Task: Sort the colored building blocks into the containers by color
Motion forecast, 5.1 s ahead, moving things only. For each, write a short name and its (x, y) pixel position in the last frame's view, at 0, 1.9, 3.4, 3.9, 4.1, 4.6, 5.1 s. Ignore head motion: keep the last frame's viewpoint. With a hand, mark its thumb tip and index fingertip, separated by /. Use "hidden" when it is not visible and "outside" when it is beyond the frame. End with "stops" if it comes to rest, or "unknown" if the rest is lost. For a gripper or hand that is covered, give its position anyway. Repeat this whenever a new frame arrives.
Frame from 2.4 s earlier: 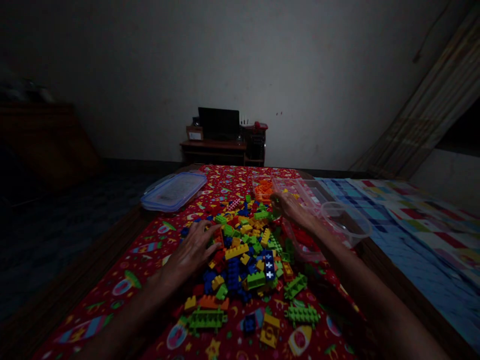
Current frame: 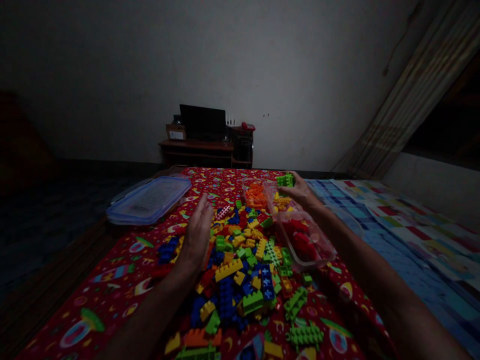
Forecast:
green studded block: (285, 181) (312, 204) stops
long yellow block: (229, 269) (229, 269) (229, 269) (229, 269) (202, 268) (204, 271) (206, 276)
left hand: (212, 206)/(210, 193) (224, 248)/(225, 243) (251, 237)/(258, 231) outside/(245, 354) (227, 323)/(253, 303) (246, 245)/(247, 233) (224, 225)/(227, 221)
right hand: (278, 189)/(280, 174) (269, 238)/(264, 234) (271, 218)/(264, 212) (251, 218)/(242, 209) (242, 227)/(232, 218) (254, 223)/(248, 211) (270, 226)/(263, 214)

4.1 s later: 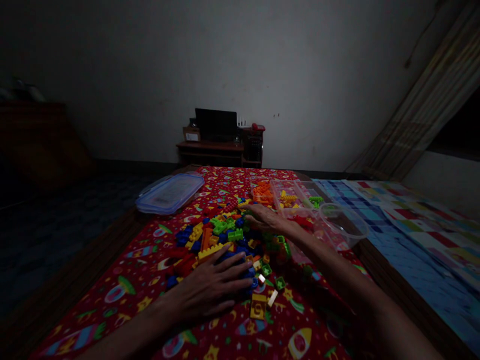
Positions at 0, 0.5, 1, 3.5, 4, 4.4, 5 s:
bunch of blue blocks: hidden hidden hidden hidden hidden (205, 209) (182, 222)
long orange block: (211, 308) (211, 308) (211, 308) (211, 308) (240, 235) (206, 242) (206, 242)
left hand: (232, 298)/(255, 284) (250, 234)/(252, 224) (231, 216)/(235, 213) unknown
right hand: (247, 219)/(239, 211) (258, 216)/(253, 205) (273, 219)/(267, 208) (239, 235)/(234, 220) (253, 225)/(247, 213) (257, 228)/(247, 215) (255, 225)/(249, 206)

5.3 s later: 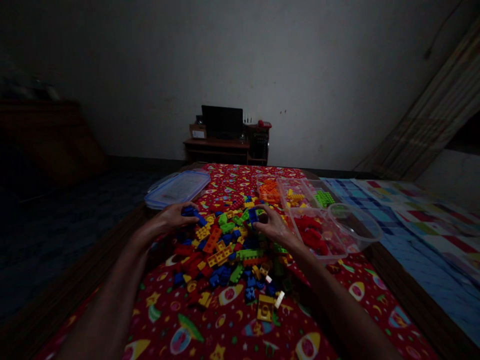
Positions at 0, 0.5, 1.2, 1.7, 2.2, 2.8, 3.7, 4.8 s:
bunch of blue blocks: (192, 213) (242, 223) (341, 202) (349, 227) stops
long green block: (248, 255) (248, 255) (248, 255) (248, 255) (248, 255) (248, 255) (248, 255) (245, 231)
left hand: (201, 219)/(197, 213) (244, 213)/(242, 212) (236, 207)/(240, 202) (223, 206)/(225, 202) (230, 223)/(230, 214) (230, 215)/(232, 211) (238, 224)/(241, 220) (252, 237)/(245, 238)
right hand: (255, 226)/(250, 210) (240, 231)/(241, 212) (333, 210)/(337, 202) (335, 195)/(334, 190) (264, 231)/(255, 221) (256, 219)/(255, 213) unknown

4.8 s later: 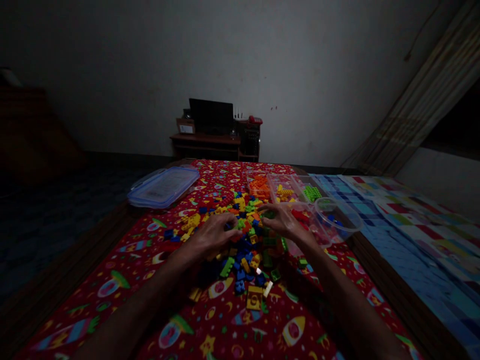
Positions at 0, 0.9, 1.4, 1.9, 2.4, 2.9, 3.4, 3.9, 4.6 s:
long green block: (234, 226) (240, 216) (302, 184) (312, 194) stops
long orange block: (244, 228) (244, 228) (244, 228) (244, 228) (244, 228) (244, 228) (244, 228) (215, 221) (234, 211)
left hand: (241, 231)/(234, 233) (239, 214)/(237, 216) (233, 213)/(238, 213) (232, 212)/(236, 212) (230, 213)/(236, 213) (217, 223)/(221, 213) (209, 223)/(208, 216) (221, 223)/(213, 227) (230, 208)/(230, 207)
right hand: (264, 221)/(256, 212) (246, 218)/(245, 206) (299, 184)/(298, 183) (312, 176)/(313, 179) (278, 203)/(272, 203) (250, 234)/(238, 228) (266, 193)/(264, 193) (249, 206)/(247, 207) (233, 221)/(229, 207)

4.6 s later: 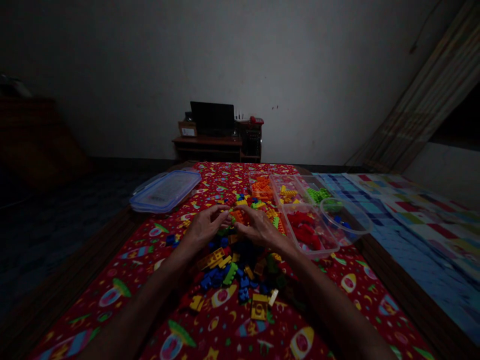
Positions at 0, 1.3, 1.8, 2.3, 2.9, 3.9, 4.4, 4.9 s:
small red block: hidden (229, 206) (271, 186) (256, 212) (252, 214) (252, 219) (288, 202) (313, 189)
lime green block: (219, 229) (219, 229) (219, 229) (219, 229) (225, 233) (238, 226) (293, 182) (321, 194)
left hand: (232, 212)/(233, 210) (191, 214)/(193, 210) (214, 216)/(214, 209) (227, 223)/(229, 215) (224, 234)/(230, 222) (244, 230)/(249, 215) (228, 210)/(232, 198) (222, 209)/(227, 204)
right hand: (236, 225)/(231, 210) (232, 209)/(226, 208) (268, 196)/(266, 192) (262, 221)/(257, 219) (250, 220)/(251, 222) (238, 226)/(237, 222) (291, 183)/(291, 180) unknown

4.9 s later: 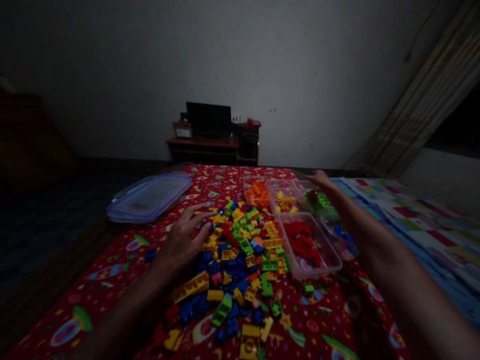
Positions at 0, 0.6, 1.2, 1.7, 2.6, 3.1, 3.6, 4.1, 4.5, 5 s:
bunch of yellow blocks: hidden hidden (266, 232) (264, 225) (278, 204) (286, 206) stops
small yellow blocks: hidden hidden hidden hidden hidden hidden hidden (211, 243) (215, 233) (232, 232)
left hand: (210, 223)/(216, 216) (197, 218)/(204, 213) (205, 222)/(213, 215) (207, 223)/(215, 217) (205, 223)/(213, 218) (207, 225)/(214, 220) (200, 229)/(204, 224) (205, 248)/(210, 234) (214, 241)/(219, 210) (230, 245)/(223, 203)

